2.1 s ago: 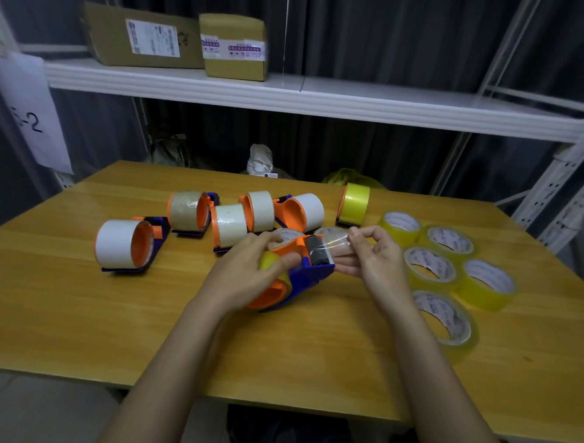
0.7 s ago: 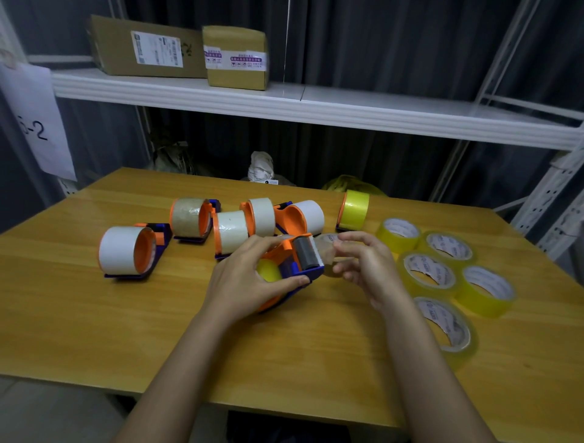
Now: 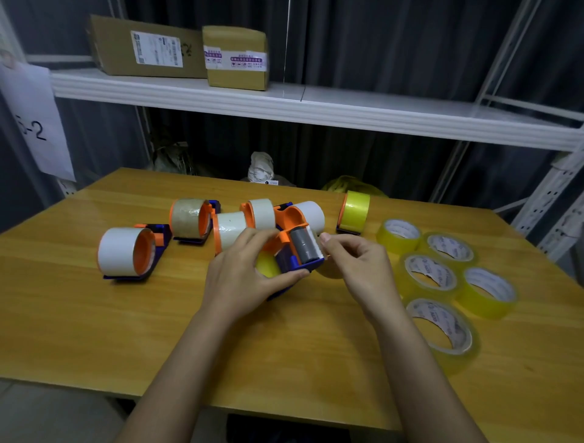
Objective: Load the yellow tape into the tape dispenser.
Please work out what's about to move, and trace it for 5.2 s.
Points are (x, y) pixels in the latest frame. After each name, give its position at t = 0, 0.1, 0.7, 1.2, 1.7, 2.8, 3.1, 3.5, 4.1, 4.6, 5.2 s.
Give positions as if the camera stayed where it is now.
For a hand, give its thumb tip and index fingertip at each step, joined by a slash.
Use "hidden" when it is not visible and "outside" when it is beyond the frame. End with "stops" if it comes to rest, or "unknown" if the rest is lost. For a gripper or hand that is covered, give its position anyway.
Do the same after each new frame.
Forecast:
orange and blue dispenser with yellow tape: (285, 259) (285, 260) (285, 255) (288, 255) (292, 256) (295, 256) (285, 254) (298, 245) (364, 215) (394, 199) (404, 204)
left hand: (307, 269)/(284, 230) (309, 270)/(285, 231) (307, 266)/(280, 227) (312, 269)/(284, 228) (317, 269)/(288, 229) (317, 245)/(293, 215) (298, 216)/(277, 214) (281, 215)/(280, 212) (298, 225)/(304, 220) (362, 198)/(345, 180) (355, 203)/(345, 199)
right hand: (324, 233)/(316, 240) (322, 234)/(315, 239) (344, 223)/(333, 230) (331, 227)/(324, 230) (332, 230)/(324, 232) (337, 223)/(318, 209) (311, 248)/(317, 215) (270, 290)/(307, 221) (363, 211)/(357, 212) (404, 180)/(389, 195) (409, 182)/(402, 205)

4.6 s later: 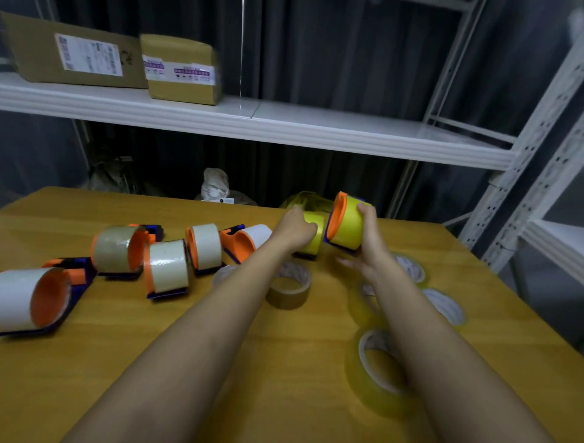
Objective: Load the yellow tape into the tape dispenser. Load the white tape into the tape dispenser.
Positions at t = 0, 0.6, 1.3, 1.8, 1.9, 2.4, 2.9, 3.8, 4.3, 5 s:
orange and blue dispenser with yellow tape: (347, 222) (359, 224) (332, 234) stops
orange and blue tape dispenser: (239, 245) (239, 245) (239, 245) (239, 245) (239, 245) (239, 244) (249, 238) (260, 275) (247, 333) (249, 327)
white tape roll: (255, 241) (255, 241) (255, 241) (255, 241) (255, 241) (251, 240) (256, 232) (230, 260) (225, 322) (232, 318)
left hand: (314, 221)/(297, 202) (310, 224)/(300, 220) (302, 223)/(295, 216) (280, 234)/(286, 236) (266, 242)/(271, 244) (211, 247)/(218, 248) (219, 241)/(227, 242) (208, 211)/(231, 213) (231, 263)/(246, 267) (213, 315)/(229, 271)
right hand: (355, 203)/(342, 217) (361, 203)/(357, 225) (334, 213)/(340, 233) (291, 248)/(288, 240) (278, 272)/(279, 266) (247, 253)/(249, 242) (253, 240)/(269, 216) (255, 253)/(258, 220) (241, 333)/(242, 285) (238, 336)/(246, 284)

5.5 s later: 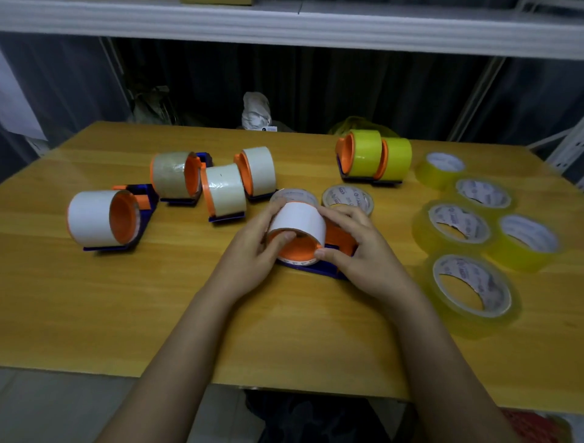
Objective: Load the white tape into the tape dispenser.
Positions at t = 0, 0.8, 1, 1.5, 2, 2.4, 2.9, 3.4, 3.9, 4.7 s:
orange and blue tape dispenser: (313, 247) (310, 246) (311, 246) (308, 246) (311, 245) (306, 246) (307, 248) (312, 249) (325, 251) (338, 237)
white tape roll: (297, 231) (300, 233) (300, 234) (296, 233) (301, 233) (296, 235) (297, 235) (304, 236) (311, 244) (320, 250)
left hand: (291, 231)/(289, 194) (277, 235)/(283, 199) (279, 233)/(285, 200) (276, 230)/(284, 199) (279, 239)/(285, 207) (275, 228)/(279, 199) (271, 236)/(278, 199) (302, 229)/(292, 198) (310, 212)/(309, 210) (316, 219)/(321, 210)
right hand: (312, 250)/(315, 203) (309, 249)/(313, 206) (306, 248)/(313, 208) (302, 247)/(309, 204) (305, 248)/(310, 207) (301, 248)/(308, 204) (303, 250)/(308, 209) (324, 230)/(312, 200) (332, 226)/(332, 199) (336, 224)/(320, 204)

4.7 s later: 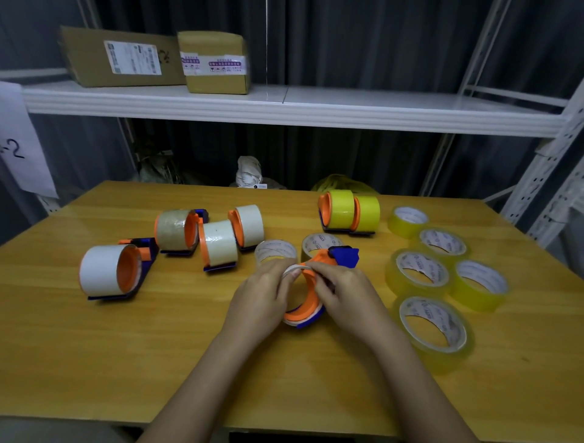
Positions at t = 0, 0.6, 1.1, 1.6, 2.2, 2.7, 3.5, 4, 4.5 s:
orange and blue tape dispenser: (315, 282) (315, 274) (313, 273) (315, 281) (316, 245) (315, 244) (317, 249) stops
white tape roll: (300, 294) (302, 291) (302, 293) (304, 294) (308, 270) (311, 270) (312, 276) stops
left hand: (296, 266)/(301, 258) (296, 260)/(294, 260) (298, 263)/(291, 269) (301, 265)/(298, 262) (294, 251)/(292, 231) (292, 254)/(291, 234) (299, 261)/(305, 236) (295, 260)/(299, 238) (292, 261)/(298, 241)
right hand: (313, 271)/(299, 254) (312, 270)/(303, 259) (317, 269)/(305, 260) (301, 265)/(292, 256) (298, 249)/(318, 228) (295, 251)/(324, 216) (300, 254)/(331, 222) (298, 254)/(332, 223) (296, 256)/(329, 223)

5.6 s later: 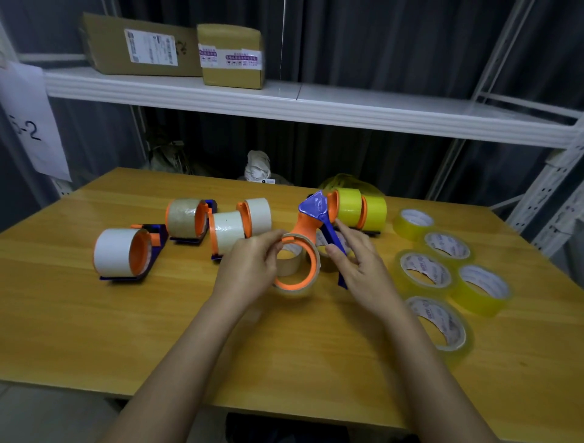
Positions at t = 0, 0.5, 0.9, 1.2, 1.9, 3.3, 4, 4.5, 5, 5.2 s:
orange and blue tape dispenser: (311, 240) (315, 229) (318, 239) (319, 238) (328, 235) (320, 216) (313, 203) (316, 213) (304, 212) (303, 206)
white tape roll: (295, 263) (298, 262) (300, 266) (299, 261) (308, 257) (329, 237) (327, 230) (322, 239) (321, 228) (328, 228)
left hand: (279, 240)/(285, 226) (293, 242)/(297, 224) (289, 266)/(301, 244) (295, 248)/(289, 230) (317, 249)/(291, 227) (297, 211)/(315, 229) (320, 215)/(330, 225) (303, 225)/(314, 244) (289, 221)/(298, 245) (287, 217)/(293, 243)
right hand: (329, 244)/(334, 215) (303, 248)/(305, 215) (311, 253)/(304, 236) (316, 251)/(312, 235) (326, 253)/(319, 232) (312, 240)/(331, 211) (326, 206)/(312, 210) (319, 232)/(322, 225) (324, 232)/(328, 220) (334, 228)/(332, 218)

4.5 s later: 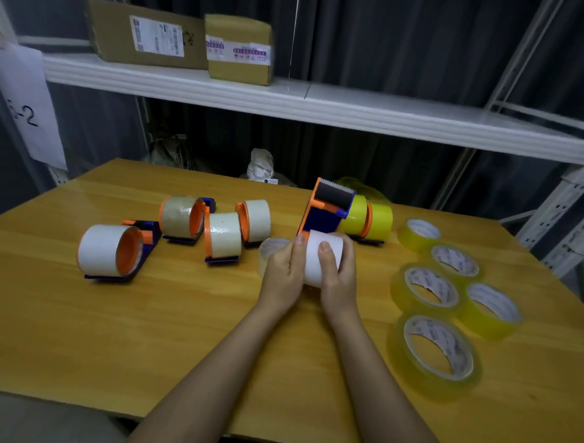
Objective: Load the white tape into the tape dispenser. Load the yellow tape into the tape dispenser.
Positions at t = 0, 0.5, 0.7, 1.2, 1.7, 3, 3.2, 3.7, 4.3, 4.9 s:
orange and blue tape dispenser: (318, 222) (305, 220) (304, 215) (294, 191) (312, 207) (378, 241) (379, 242) (381, 243) (372, 232) (314, 217)
white tape roll: (323, 259) (323, 253) (331, 252) (347, 231) (377, 243) (399, 264) stops
translucent yellow tape roll: (427, 292) (427, 292) (427, 292) (427, 292) (427, 292) (433, 295) (434, 296) (439, 289) (430, 257) (353, 246)
left hand: (303, 234)/(314, 255) (289, 229)/(296, 255) (286, 225)/(291, 253) (280, 184)/(282, 215) (304, 196)/(304, 228) (368, 235)/(359, 271) (372, 235)/(362, 268) (371, 234)/(368, 272) (367, 221)/(366, 251) (297, 206)/(317, 237)
right hand: (319, 242)/(324, 234) (326, 243)/(330, 230) (336, 240)/(334, 228) (338, 212)/(357, 197) (368, 255)/(376, 216) (403, 291)/(419, 286) (396, 288)/(415, 298) (413, 268)/(425, 288) (441, 220)/(421, 238) (374, 218)/(353, 216)

